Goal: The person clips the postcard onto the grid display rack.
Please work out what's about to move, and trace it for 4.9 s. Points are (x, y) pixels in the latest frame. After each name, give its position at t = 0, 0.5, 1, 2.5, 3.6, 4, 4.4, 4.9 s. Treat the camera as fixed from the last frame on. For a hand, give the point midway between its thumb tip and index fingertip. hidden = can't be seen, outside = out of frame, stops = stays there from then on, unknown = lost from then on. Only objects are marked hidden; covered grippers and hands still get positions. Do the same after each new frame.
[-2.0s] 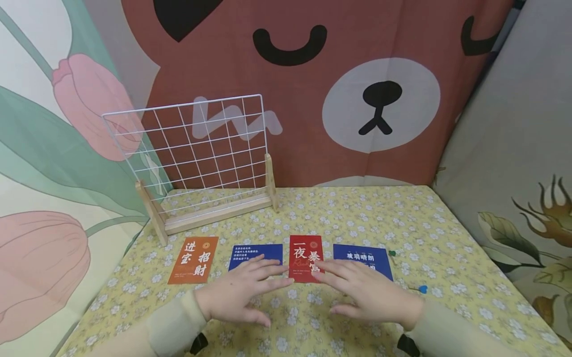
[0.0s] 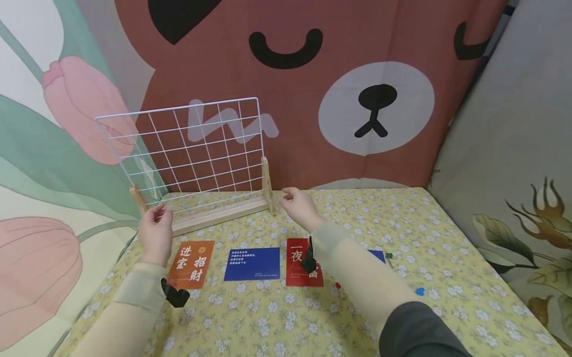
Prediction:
white wire grid rack with wooden base: (197, 164) (197, 164) (195, 163) (224, 162) (268, 161) (283, 161) (295, 161) (303, 163)
left hand: (167, 205) (143, 201) (140, 196) (171, 192) (212, 184) (227, 184) (237, 184) (244, 184)
right hand: (283, 194) (281, 191) (280, 190) (296, 187) (334, 178) (349, 180) (361, 183) (368, 185)

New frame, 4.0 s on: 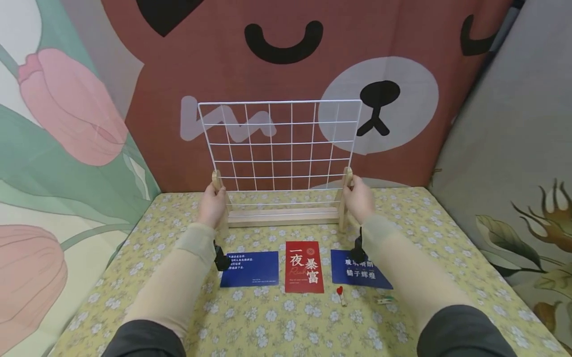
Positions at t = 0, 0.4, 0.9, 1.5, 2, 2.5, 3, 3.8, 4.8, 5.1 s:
white wire grid rack with wooden base: (282, 161) (294, 161) (303, 163) stops
left hand: (222, 184) (233, 185) (240, 185) (240, 185) (240, 186) (239, 186) (241, 190) (236, 219) (236, 261) (235, 261)
right hand: (351, 181) (363, 184) (371, 186) (371, 188) (371, 188) (371, 187) (370, 189) (369, 211) (349, 252) (345, 260)

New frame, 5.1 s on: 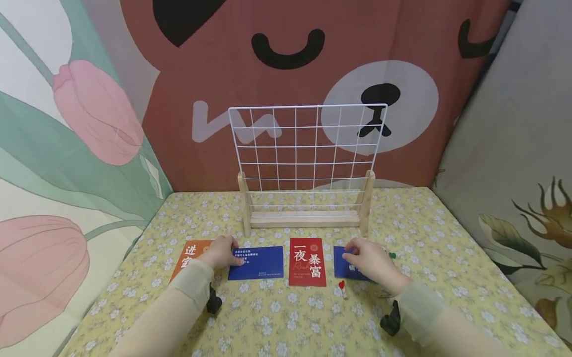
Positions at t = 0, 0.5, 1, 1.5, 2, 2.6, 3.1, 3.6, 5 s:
blue postcard with small white text: (256, 263) (256, 263) (256, 263) (256, 261) (258, 260) (261, 255) (264, 250) (265, 247) (263, 203)
wooden clip with red heart: (342, 288) (342, 288) (343, 291) (338, 283) (337, 279) (336, 278) (335, 276) (335, 271) (313, 205)
left hand: (242, 256) (243, 256) (242, 257) (242, 259) (241, 253) (245, 248) (248, 239) (245, 231) (240, 194)
right hand: (346, 255) (340, 282) (342, 287) (340, 276) (339, 271) (340, 272) (340, 270) (341, 266) (315, 201)

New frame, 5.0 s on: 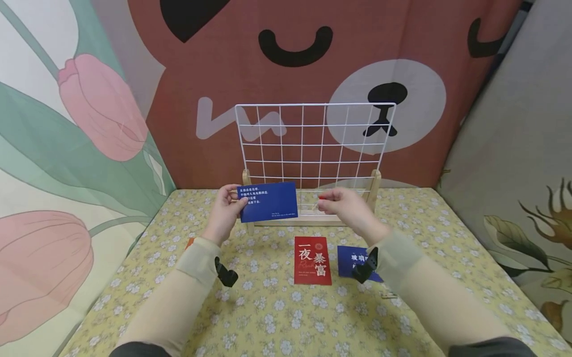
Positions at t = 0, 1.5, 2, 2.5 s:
blue postcard with small white text: (268, 201) (265, 180) (267, 169) (269, 159)
wooden clip with red heart: (318, 204) (301, 171) (299, 157) (298, 145)
left hand: (245, 192) (241, 170) (243, 159) (245, 149)
right hand: (320, 200) (306, 166) (304, 154) (301, 140)

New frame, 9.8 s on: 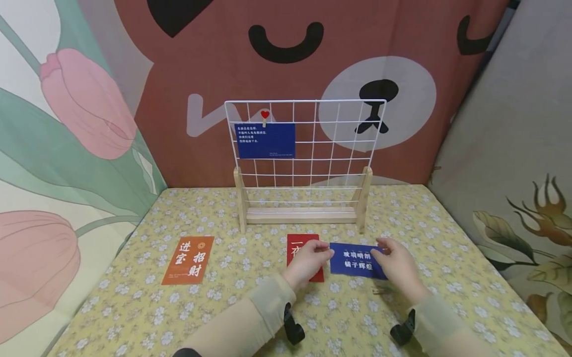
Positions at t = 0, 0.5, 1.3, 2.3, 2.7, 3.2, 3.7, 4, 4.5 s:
blue postcard with large white characters: (359, 261) (360, 261) (360, 261) (359, 260) (358, 260) (356, 258) (353, 255) (349, 253) (348, 253)
right hand: (377, 245) (389, 258) (390, 262) (389, 262) (388, 262) (388, 261) (388, 263) (388, 277) (386, 288)

